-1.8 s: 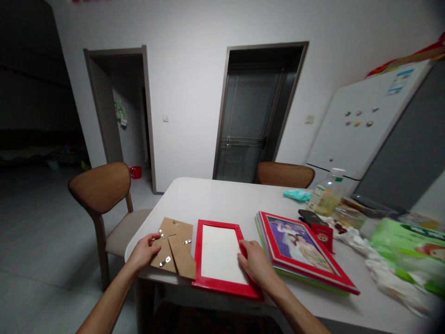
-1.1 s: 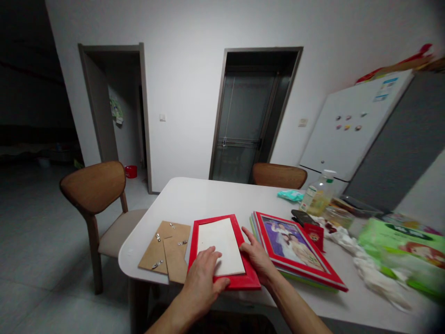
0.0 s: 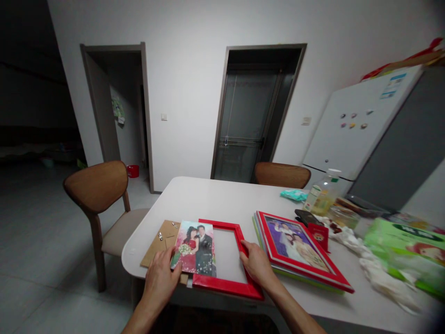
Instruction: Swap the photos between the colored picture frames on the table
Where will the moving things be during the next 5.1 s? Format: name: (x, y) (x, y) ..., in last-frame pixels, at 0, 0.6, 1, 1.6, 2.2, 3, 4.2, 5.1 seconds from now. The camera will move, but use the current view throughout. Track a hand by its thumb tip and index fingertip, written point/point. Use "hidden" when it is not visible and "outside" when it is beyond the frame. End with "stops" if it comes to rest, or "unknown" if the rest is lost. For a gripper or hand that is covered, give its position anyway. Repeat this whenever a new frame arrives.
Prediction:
red picture frame: (225, 256) (224, 255) (224, 255) (224, 255) (224, 255) (224, 255) (224, 255) (217, 250)
brown backing board with stand: (163, 243) (163, 243) (163, 243) (163, 243) (163, 243) (163, 243) (191, 239) (217, 248)
couple photo with white backing paper: (195, 249) (196, 247) (200, 227) (230, 251) (222, 249) (219, 251) (226, 246) hidden
left hand: (177, 261)/(177, 249) (190, 276)/(197, 254) (191, 248)/(196, 229) (209, 265)/(207, 245) (214, 291)/(218, 267) (187, 292)/(193, 264) (183, 264)/(182, 245) (212, 277)/(212, 267)
right hand: (244, 251)/(241, 240) (215, 249)/(213, 236) (210, 230)/(211, 217) (246, 245)/(247, 231) (239, 244)/(231, 234) (229, 248)/(228, 243) (207, 265)/(196, 250) (236, 272)/(227, 260)

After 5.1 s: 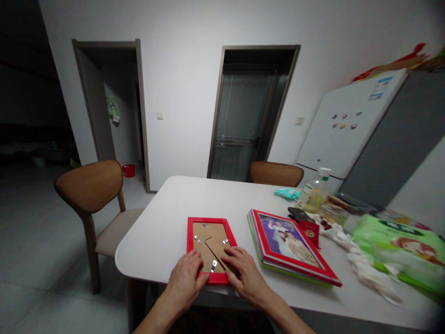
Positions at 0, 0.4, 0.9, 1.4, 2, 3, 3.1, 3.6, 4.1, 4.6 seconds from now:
red picture frame: (211, 249) (213, 249) (212, 249) (212, 249) (211, 254) (216, 262) (215, 259) (239, 236) (300, 231) (291, 238)
brown backing board with stand: (211, 246) (212, 248) (210, 248) (210, 248) (210, 248) (215, 260) (214, 258) hidden hidden hidden
couple photo with white backing paper: hidden hidden hidden hidden hidden hidden hidden (235, 228) (293, 230) (287, 236)
left hand: (206, 276)/(206, 266) (206, 287)/(204, 265) (206, 287)/(204, 267) (207, 285)/(204, 270) (204, 293)/(204, 261) (216, 312)/(219, 281) (213, 305)/(220, 277) (239, 246)/(227, 234) (280, 247)/(277, 241) (265, 264)/(262, 243)
right hand: (230, 269)/(221, 258) (228, 245)/(225, 241) (219, 264)/(213, 254) (215, 271)/(206, 263) (204, 255)/(193, 248) (218, 230)/(214, 232) (227, 229)/(222, 228) (238, 243)/(232, 234) (315, 233)/(308, 225) (309, 246)/(298, 244)

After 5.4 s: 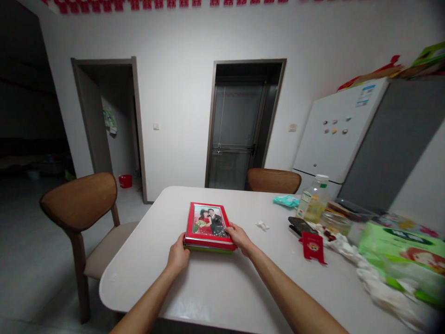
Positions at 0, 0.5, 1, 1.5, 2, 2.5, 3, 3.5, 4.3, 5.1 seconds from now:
red picture frame: (209, 224) (202, 241) (202, 241) (202, 241) (206, 226) (217, 268) (217, 316) (213, 289) (214, 286) (211, 285)
brown backing board with stand: hidden hidden hidden hidden hidden hidden (215, 317) (213, 289) (207, 287) (207, 287)
couple photo with white backing paper: (209, 222) (205, 224) (205, 224) (205, 224) (207, 222) (222, 259) hidden hidden hidden hidden
stack of colored frames with purple photo: (209, 235) (196, 233) stops
left hand: (186, 252)/(188, 232) (212, 218)/(194, 185) (205, 215)/(211, 231) (192, 201)/(205, 233) (200, 237)/(202, 250) (216, 269)/(217, 264) outside outside/(243, 316) outside/(205, 306) outside/(205, 305)
right hand: (226, 222)/(227, 220) (217, 217)/(229, 183) (224, 220)/(215, 228) (226, 201)/(221, 231) (209, 247)/(209, 237) (232, 245)/(233, 230) (244, 282)/(239, 262) (237, 271)/(232, 259) (235, 269)/(229, 265) (202, 258)/(203, 257)

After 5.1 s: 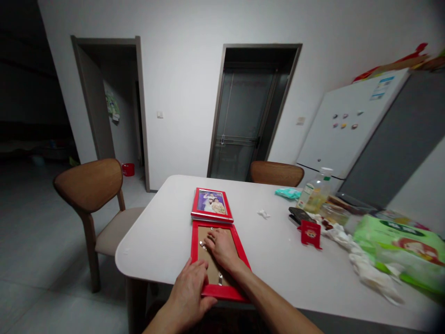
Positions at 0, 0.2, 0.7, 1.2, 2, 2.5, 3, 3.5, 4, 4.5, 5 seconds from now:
red picture frame: (218, 257) (217, 256) (219, 258) (217, 257) (219, 257) (226, 259) (223, 259) (227, 261) (233, 263) (236, 265) (235, 266)
brown backing board with stand: (214, 259) (214, 259) (214, 259) (217, 255) (219, 255) (193, 245) (171, 256) stops
couple photo with white backing paper: hidden hidden hidden hidden hidden (223, 255) (223, 255) (226, 254) (204, 248) (201, 261) (202, 260)
left hand: (210, 301)/(211, 273) (210, 300)/(210, 269) (211, 301)/(211, 275) (211, 302)/(211, 272) (210, 298)/(209, 263) (178, 248)/(174, 239) (157, 253)/(157, 239) (242, 291)/(241, 260) (197, 257)/(199, 236) (178, 277)/(180, 262) (198, 297)/(209, 269)
right hand: (208, 237)/(208, 236) (214, 233)/(214, 232) (220, 250)/(213, 238) (219, 275)/(216, 270) (229, 264)/(224, 245) (224, 252)/(222, 238) (245, 254)/(243, 238) (245, 246)/(248, 230) (253, 252)/(254, 236) (257, 254)/(256, 246) (255, 256)/(254, 247)

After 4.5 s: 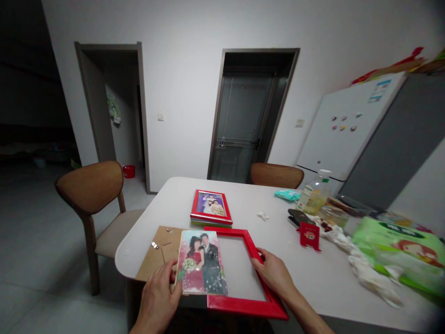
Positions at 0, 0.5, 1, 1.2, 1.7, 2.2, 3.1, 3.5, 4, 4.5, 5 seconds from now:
brown backing board with stand: (162, 252) (162, 252) (162, 252) (162, 252) (162, 252) (162, 252) (166, 269) (182, 252) (190, 249) (238, 264) (235, 262)
couple photo with white backing paper: (200, 263) (200, 262) (197, 236) (222, 252) (237, 264) (233, 262) (236, 263) (236, 263) (236, 263) hidden hidden
left hand: (177, 279)/(179, 263) (196, 299)/(208, 271) (187, 248)/(187, 235) (211, 260)/(207, 244) (218, 313)/(226, 282) (216, 311)/(224, 285) (163, 273)/(165, 258) (166, 283)/(174, 253) (164, 280)/(176, 259) (232, 295)/(237, 277) (223, 312)/(226, 282)
right hand: (256, 256)/(255, 248) (254, 258)/(253, 250) (226, 257)/(218, 255) (240, 249)/(230, 244) (250, 254)/(239, 240) (243, 251)/(244, 248) (182, 288)/(176, 261) (194, 279)/(189, 249) (201, 280)/(194, 250) (266, 279)/(254, 266) (257, 281)/(248, 268)

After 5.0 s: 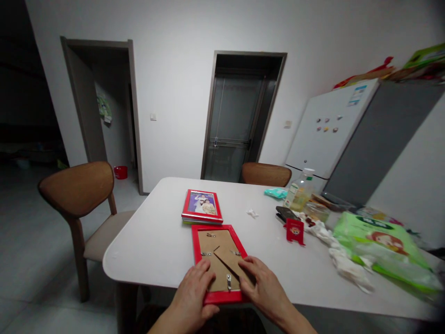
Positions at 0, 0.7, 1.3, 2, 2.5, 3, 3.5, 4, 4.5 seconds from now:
red picture frame: (220, 261) (216, 258) (211, 258) (212, 259) (214, 258) (212, 262) (206, 259) stops
brown backing board with stand: (220, 259) (216, 258) (212, 256) (223, 245) (227, 242) (218, 261) (207, 257) stops
couple photo with white backing paper: hidden hidden (210, 288) (209, 263) (210, 254) (194, 253) hidden hidden hidden
left hand: (212, 310)/(216, 280) (195, 292)/(203, 287) (194, 295)/(201, 295) (202, 300)/(209, 290) (208, 276)/(210, 269) (203, 305)/(206, 293) (191, 304)/(202, 289) (190, 300)/(202, 288) (204, 298)/(200, 288)
right hand: (245, 277)/(237, 265) (236, 275)/(230, 264) (231, 277)/(226, 266) (249, 257)/(245, 250) (256, 258)/(253, 252) (243, 273)/(237, 265) (226, 279)/(221, 268) (223, 281)/(217, 266) (228, 263)/(221, 255)

